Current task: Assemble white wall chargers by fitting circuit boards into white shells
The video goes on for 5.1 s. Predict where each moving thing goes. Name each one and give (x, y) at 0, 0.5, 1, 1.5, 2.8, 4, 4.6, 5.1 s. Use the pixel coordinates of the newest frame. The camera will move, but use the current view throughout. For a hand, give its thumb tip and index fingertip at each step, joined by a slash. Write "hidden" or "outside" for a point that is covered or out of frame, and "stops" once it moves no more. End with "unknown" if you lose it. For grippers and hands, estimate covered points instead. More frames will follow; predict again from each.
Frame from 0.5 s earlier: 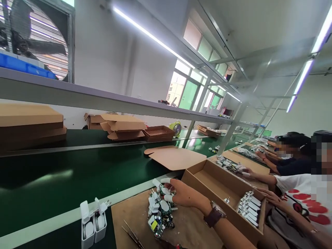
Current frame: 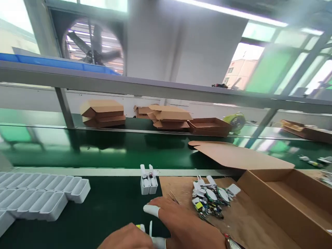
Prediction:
white charger shell: (81, 190) (81, 190) (93, 184) (125, 206) (127, 210) (128, 210) (133, 208) (132, 212)
circuit board with plug cap: (143, 230) (141, 219) (138, 216) (150, 204) (137, 205) (136, 205) (135, 208) (133, 210)
right hand: (158, 239)/(145, 216) (144, 222)/(135, 216) (148, 225)/(141, 210) (158, 209)/(149, 196) (148, 215)/(143, 197) (148, 214)/(139, 195) (141, 220)/(131, 205) (141, 220)/(129, 216)

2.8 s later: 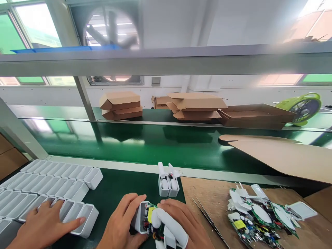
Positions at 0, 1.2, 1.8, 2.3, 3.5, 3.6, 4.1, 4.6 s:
white charger shell: (141, 217) (142, 219) (148, 218) (146, 222) (149, 229) (149, 230) (148, 228) (147, 191)
circuit board with plug cap: (152, 217) (150, 217) (150, 217) (148, 218) hidden hidden hidden (149, 186)
left hand: (142, 224)/(145, 199) (144, 221)/(147, 196) (147, 217)/(149, 202) (148, 229)/(136, 186) (142, 232)/(142, 205) (142, 234)/(142, 205) (140, 233)/(142, 204) (146, 192)/(139, 174)
right hand: (166, 232)/(159, 211) (166, 230)/(154, 206) (158, 234)/(145, 213) (158, 232)/(144, 225) (154, 216)/(141, 217) (153, 218)/(140, 221) (152, 216)/(140, 217) (180, 199)/(181, 184)

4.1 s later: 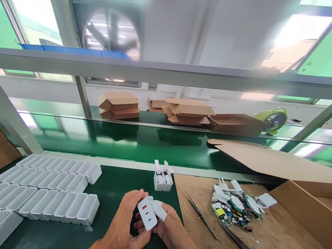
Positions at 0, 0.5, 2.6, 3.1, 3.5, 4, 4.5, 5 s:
white charger shell: (147, 214) (145, 185) (151, 179) stops
circuit board with plug cap: hidden (146, 181) (152, 176) stops
white charger shell: (88, 209) (88, 209) hidden (130, 202) (132, 203) (131, 201) (134, 203) (134, 205)
circuit board with plug cap: hidden hidden (240, 217) (151, 219) (150, 215) (150, 212) (148, 200) (143, 205)
left hand: (139, 220)/(142, 194) (144, 186)/(137, 170) unknown
right hand: (151, 203)/(140, 206) (173, 191)/(174, 179) (239, 205)/(219, 200) (151, 239)/(150, 206) (165, 225)/(152, 201) (163, 225)/(151, 205) (159, 214)/(152, 195) (159, 222)/(148, 196)

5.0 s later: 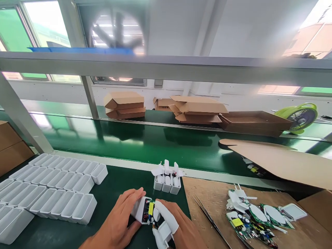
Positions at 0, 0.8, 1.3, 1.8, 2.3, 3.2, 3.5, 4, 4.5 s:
white charger shell: (141, 210) (143, 210) (144, 210) (145, 211) (147, 214) (137, 213) (142, 215) (147, 218) (147, 216)
circuit board with plug cap: (150, 211) (150, 211) (150, 211) (151, 212) (152, 214) (142, 208) (145, 210) (148, 215) (149, 216)
left hand: (133, 214)/(143, 193) (135, 215)/(144, 194) (136, 216)/(144, 194) (137, 215)/(144, 195) (140, 218)/(145, 196) (139, 209)/(139, 186) (144, 225)/(133, 182) (140, 219)/(142, 200) (139, 213)/(142, 204)
right hand: (167, 231)/(154, 202) (167, 232)/(153, 201) (170, 237)/(154, 204) (169, 237)/(153, 205) (167, 239)/(150, 204) (149, 220)/(140, 211) (156, 222)/(144, 215) (155, 227)/(144, 216) (152, 226)/(144, 215)

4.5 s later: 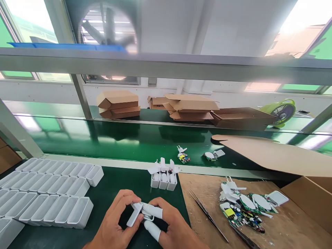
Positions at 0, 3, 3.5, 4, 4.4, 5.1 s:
white charger shell: (145, 214) (145, 179) stops
circuit board with plug cap: (147, 214) hidden (146, 176) stops
white charger shell: (81, 212) (81, 212) (81, 212) (81, 212) (83, 211) (138, 211)
circuit board with plug cap: (210, 156) (210, 156) (217, 172) (181, 207) (155, 232) (154, 230)
circuit board with plug cap: (183, 157) (177, 158) (207, 188) stops
left hand: (137, 212)/(140, 202) (181, 162)/(179, 157) (224, 185)/(218, 177) (124, 194)/(131, 180) (82, 219)/(85, 215) (132, 224)/(133, 224)

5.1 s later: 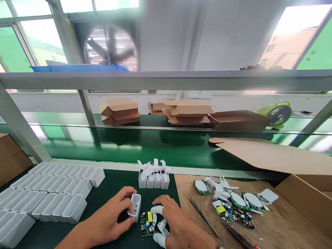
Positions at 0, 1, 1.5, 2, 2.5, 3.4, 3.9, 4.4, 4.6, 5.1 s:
white charger shell: (134, 207) (134, 203) (136, 205) (135, 205) (141, 210) (139, 210) (140, 210) (139, 210) (140, 210) (136, 217)
circuit board with plug cap: (148, 223) (143, 201) (144, 203) (143, 202) (145, 208) (139, 206) (139, 207) (138, 207) (139, 207) hidden
left hand: (129, 219)/(129, 218) (134, 212)/(135, 185) (135, 213)/(137, 187) (135, 213)/(137, 187) (140, 225)/(141, 189) (134, 226)/(130, 183) (132, 212)/(128, 218) (133, 213)/(127, 218) (133, 212)/(128, 218) (139, 230)/(132, 198)
right hand: (161, 236)/(153, 215) (157, 214)/(149, 191) (161, 218)/(147, 193) (158, 215)/(148, 191) (147, 226)/(145, 192) (151, 217)/(140, 215) (148, 217)/(140, 211) (142, 218)/(133, 207) (145, 220)/(134, 208) (139, 206)/(133, 212)

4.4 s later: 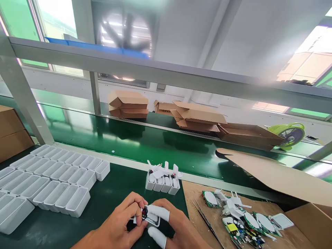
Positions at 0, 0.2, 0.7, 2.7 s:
white charger with loose plug cap: (174, 187) (174, 187) (174, 187) (171, 160)
white charger with loose plug cap: (166, 185) (166, 185) (166, 185) (165, 159)
white charger shell: (158, 183) (158, 183) (158, 183) (159, 157)
circuit board with plug cap: (158, 180) (158, 180) (158, 180) (160, 154)
white charger shell: (150, 182) (150, 182) (150, 182) (154, 156)
circuit board with plug cap: (150, 178) (150, 178) (150, 178) (154, 153)
white charger shell: (150, 217) (150, 217) (149, 226) (148, 155)
circuit board with plug cap: (149, 214) (149, 214) hidden (149, 151)
left hand: (142, 220)/(137, 225) (142, 219)/(138, 225) (150, 241)/(146, 205) (154, 156)/(149, 147)
right hand: (152, 227)/(144, 213) (153, 228)/(143, 214) (153, 215)/(143, 219) (167, 160)/(169, 155)

